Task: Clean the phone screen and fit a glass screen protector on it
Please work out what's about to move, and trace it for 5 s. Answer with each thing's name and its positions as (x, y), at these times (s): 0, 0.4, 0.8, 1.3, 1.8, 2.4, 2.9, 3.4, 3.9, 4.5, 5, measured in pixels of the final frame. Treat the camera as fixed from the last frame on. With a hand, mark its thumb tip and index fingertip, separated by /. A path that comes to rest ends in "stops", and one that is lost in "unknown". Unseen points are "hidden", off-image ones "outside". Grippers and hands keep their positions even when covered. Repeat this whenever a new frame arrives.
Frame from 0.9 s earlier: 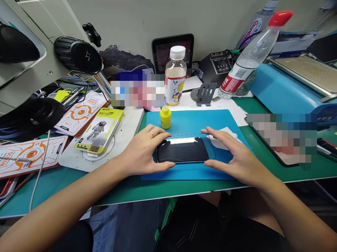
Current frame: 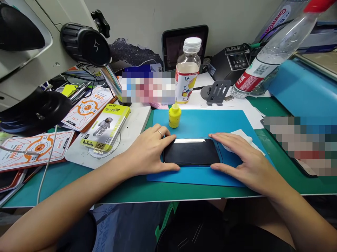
left hand: (180, 169)/(176, 140) (176, 171)/(171, 140) (165, 163)/(167, 142) (168, 163)/(167, 143) stops

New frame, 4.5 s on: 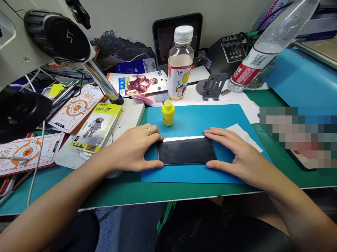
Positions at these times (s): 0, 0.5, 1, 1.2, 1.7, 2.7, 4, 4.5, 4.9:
left hand: (164, 162)/(161, 143) (164, 163)/(161, 143) (163, 162)/(161, 143) (164, 162)/(161, 143) (164, 163)/(161, 144) (164, 162)/(161, 142) (164, 171)/(160, 142) (164, 170)/(162, 139) (164, 168)/(163, 138)
right hand: (206, 161)/(203, 134) (206, 161)/(203, 134) (205, 162)/(202, 134) (205, 162)/(202, 134) (205, 162)/(203, 134) (206, 163)/(201, 134) (205, 163)/(204, 133) (205, 164)/(205, 132) (209, 167)/(209, 130)

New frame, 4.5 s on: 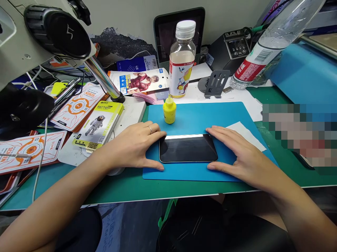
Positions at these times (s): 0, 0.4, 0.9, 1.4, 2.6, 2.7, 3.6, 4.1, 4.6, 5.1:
left hand: (165, 168)/(164, 137) (166, 165)/(165, 136) (165, 160)/(164, 138) stops
right hand: (207, 162)/(206, 130) (211, 165)/(211, 128) (207, 162)/(207, 130) (213, 155)/(207, 133) (217, 150)/(205, 134) (218, 151)/(206, 135) (212, 161)/(204, 132) stops

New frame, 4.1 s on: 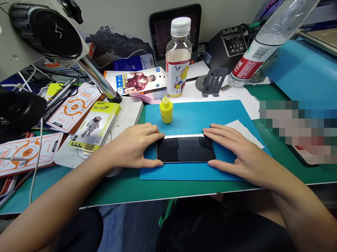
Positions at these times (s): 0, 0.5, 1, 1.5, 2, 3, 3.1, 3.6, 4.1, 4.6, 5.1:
right hand: (209, 159)/(202, 132) (209, 160)/(203, 133) (209, 160)/(203, 134) (209, 161)/(204, 131) (207, 162)/(203, 132) (206, 161)/(204, 130) (206, 161)/(204, 131) (206, 161)/(203, 132) (206, 160)/(202, 132) (207, 163)/(201, 137) (197, 170)/(190, 146)

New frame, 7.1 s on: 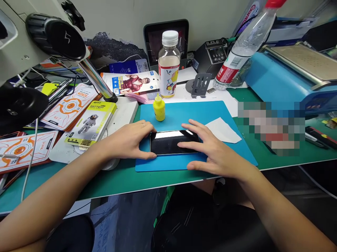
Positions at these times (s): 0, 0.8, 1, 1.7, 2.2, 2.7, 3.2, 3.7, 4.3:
white cleaning cloth: (223, 131) (223, 131) (223, 131) (223, 131) (223, 131) (223, 131) (223, 131) (223, 131) (214, 128)
right hand: (187, 167)/(178, 147) (178, 156)/(174, 138) (171, 155)/(172, 136) (169, 156)/(174, 134) (170, 153)/(174, 133) (173, 152)/(174, 135) (172, 149)/(172, 134) (178, 152)/(178, 138) (218, 130)/(214, 132)

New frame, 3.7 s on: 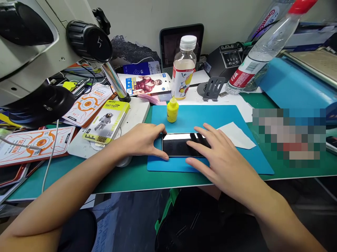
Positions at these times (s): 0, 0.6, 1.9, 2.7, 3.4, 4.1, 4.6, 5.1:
black smartphone: (186, 146) (188, 146) (193, 144) (191, 145) (192, 145) (193, 146) (188, 145) (190, 145)
white cleaning cloth: (236, 136) (228, 133) (173, 136) (173, 148) (175, 143) (176, 135) (200, 133) (183, 148)
left hand: (169, 160)/(164, 135) (171, 159)/(164, 138) (171, 165)/(170, 132) (171, 170)/(180, 134) (170, 168)/(177, 133) (171, 160)/(181, 125) (171, 162)/(180, 130) (169, 165)/(179, 130)
right hand: (191, 155)/(190, 141) (233, 136)/(228, 137) (147, 184)/(166, 137) (161, 202)/(169, 150) (157, 191)/(170, 144) (147, 178)/(168, 134) (182, 167)/(194, 134) (168, 188)/(178, 148)

